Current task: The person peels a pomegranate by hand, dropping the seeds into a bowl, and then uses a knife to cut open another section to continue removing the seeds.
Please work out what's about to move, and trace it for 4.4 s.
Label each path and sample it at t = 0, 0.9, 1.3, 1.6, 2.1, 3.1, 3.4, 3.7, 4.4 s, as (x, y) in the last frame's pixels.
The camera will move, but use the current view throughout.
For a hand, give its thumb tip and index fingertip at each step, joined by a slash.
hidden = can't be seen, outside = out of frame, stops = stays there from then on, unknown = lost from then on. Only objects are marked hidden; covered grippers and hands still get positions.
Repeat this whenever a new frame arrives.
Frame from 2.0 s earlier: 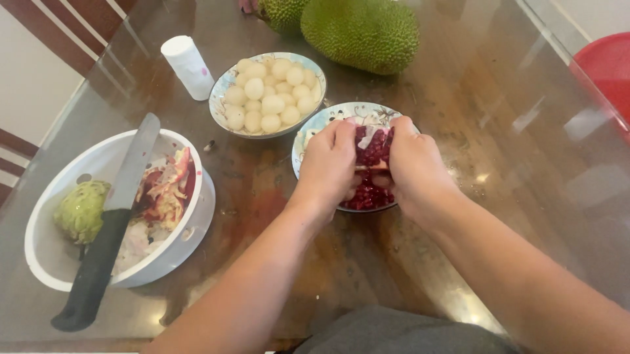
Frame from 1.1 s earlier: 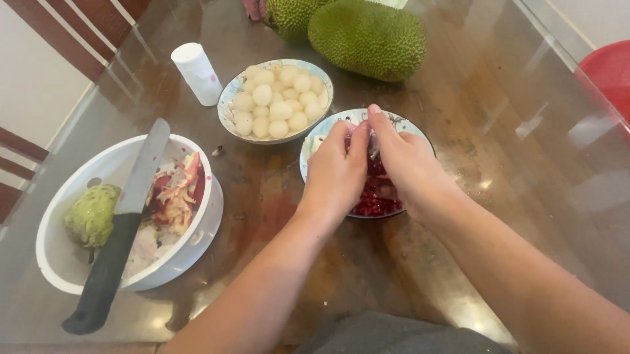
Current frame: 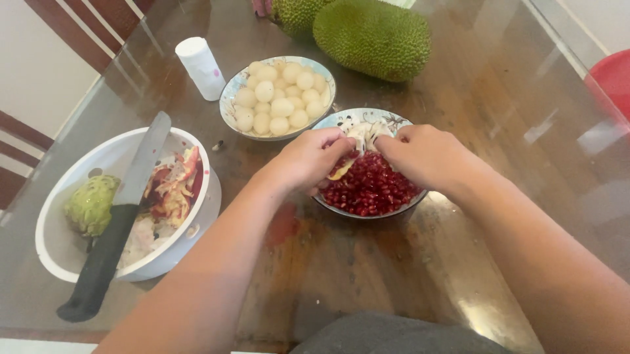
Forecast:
small pomegranate section with yellow rind: (341, 166) (347, 155) (346, 154) (364, 156) (377, 155) (391, 161) (392, 161) (384, 161) (375, 150)
pomegranate chunk with white membrane: hidden (458, 180) (459, 194) (459, 195) hidden hidden hidden hidden hidden
left hand: (352, 144)/(348, 161) (357, 140)/(345, 139) (347, 135)/(351, 148) (358, 138)/(368, 146) (340, 154)/(351, 147) (337, 159)/(344, 150) (334, 160)/(340, 151) (273, 115)/(270, 102) (286, 130)/(281, 116)
right hand: (380, 139)/(397, 161) (441, 167)/(459, 184) (441, 189)/(466, 155) (391, 147)/(392, 148) (386, 153)/(386, 148) (387, 151)/(383, 151) (388, 150)/(382, 149) (378, 151)/(375, 150) (375, 151)/(372, 148)

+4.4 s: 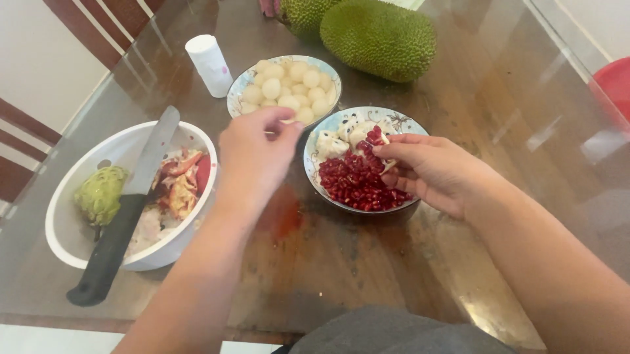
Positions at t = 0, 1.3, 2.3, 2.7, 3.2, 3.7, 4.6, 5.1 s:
small pomegranate section with yellow rind: (381, 148) (380, 159) (368, 156) (368, 156) (368, 156) (373, 153) (386, 137) (387, 148)
left hand: (294, 128)/(289, 114) (366, 158)/(368, 138) (354, 161)/(363, 141) (355, 159)/(362, 141) (357, 158)/(358, 144) (358, 158)/(357, 148) (378, 148)/(363, 132) (382, 153)/(381, 136)
right hand: (381, 150)/(378, 147) (388, 154)/(379, 153) (383, 155)/(376, 156) (384, 154)/(378, 155) (386, 155)/(380, 156) (391, 151)/(383, 151) (403, 141)/(395, 134) (392, 140)/(388, 141)

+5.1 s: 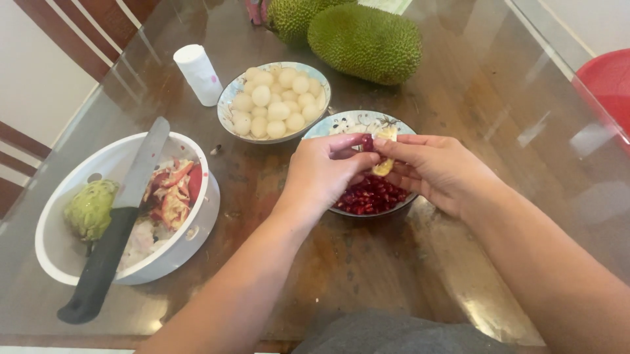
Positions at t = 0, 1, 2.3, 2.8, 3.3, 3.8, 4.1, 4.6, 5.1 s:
small pomegranate section with yellow rind: (380, 151) (386, 151) (395, 146) (398, 147) (404, 140) (410, 150) (405, 149) (395, 151) (367, 150)
left hand: (374, 157)/(373, 139) (357, 168)/(365, 153) (365, 177)/(375, 153) (364, 164)/(372, 155) (376, 172)/(376, 156) (369, 176)/(366, 162) (374, 167)/(372, 155) (361, 160)/(365, 149) (184, 165)/(183, 148)
right hand: (385, 143)/(381, 144) (393, 141)/(381, 151) (375, 166)/(376, 145) (378, 166)/(375, 151) (377, 154)/(382, 150) (389, 159)/(390, 153) (385, 158)/(385, 152) (372, 154)/(375, 151) (369, 146)/(361, 149)

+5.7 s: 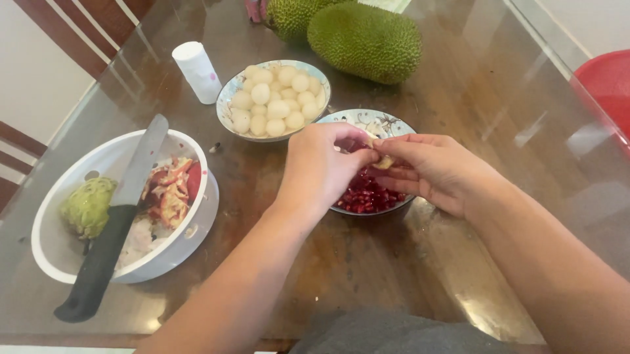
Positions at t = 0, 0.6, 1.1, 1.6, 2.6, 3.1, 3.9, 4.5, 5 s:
left hand: (374, 157)/(371, 140) (368, 152)/(370, 140) (382, 163)/(369, 142) (375, 156)/(360, 138) (362, 165)/(363, 147) (359, 159)/(362, 151) (359, 156)/(356, 145) (362, 155)/(361, 142) (374, 162)/(367, 145)

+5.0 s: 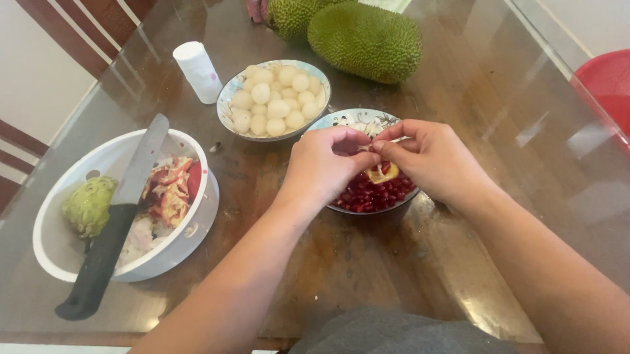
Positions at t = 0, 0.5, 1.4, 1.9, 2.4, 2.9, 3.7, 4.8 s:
small pomegranate section with yellow rind: (380, 165) (379, 172) (391, 174) (420, 156) (423, 155) (424, 160) (394, 165) (396, 169)
left hand: (374, 161)/(367, 144) (368, 149)/(367, 153) (373, 147)/(380, 145) (379, 158)/(384, 149) (388, 242)/(393, 228) (386, 278)/(387, 273) (380, 154)/(378, 139) (397, 160)/(388, 148)
right hand: (379, 145)/(378, 147) (379, 150)/(373, 148) (384, 159)/(388, 141) (424, 144)/(421, 130) (430, 142)/(425, 138) (435, 151)/(429, 146) (404, 149)/(399, 153) (408, 147)/(406, 148)

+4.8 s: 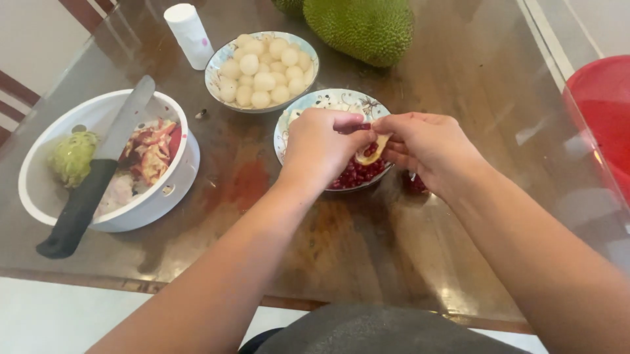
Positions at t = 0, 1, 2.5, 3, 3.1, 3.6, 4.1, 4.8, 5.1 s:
small pomegranate section with yellow rind: (370, 146) (376, 150) (375, 136) (390, 131) (380, 131) (373, 135) (373, 126) stops
left hand: (370, 136)/(363, 124) (366, 134)/(369, 136) (353, 113)/(357, 126) (361, 124)/(367, 113) (361, 112)/(364, 106) (351, 119)/(354, 122) (356, 114)/(360, 106) (355, 114)/(357, 111) (358, 122)/(355, 116)
right hand: (383, 124)/(381, 125) (376, 131)/(372, 133) (378, 120)/(372, 119) (401, 115)/(398, 117) (391, 114)/(385, 114) (377, 127)/(374, 121) (380, 121)/(381, 109) (383, 116)/(380, 107) (380, 119)/(383, 113)

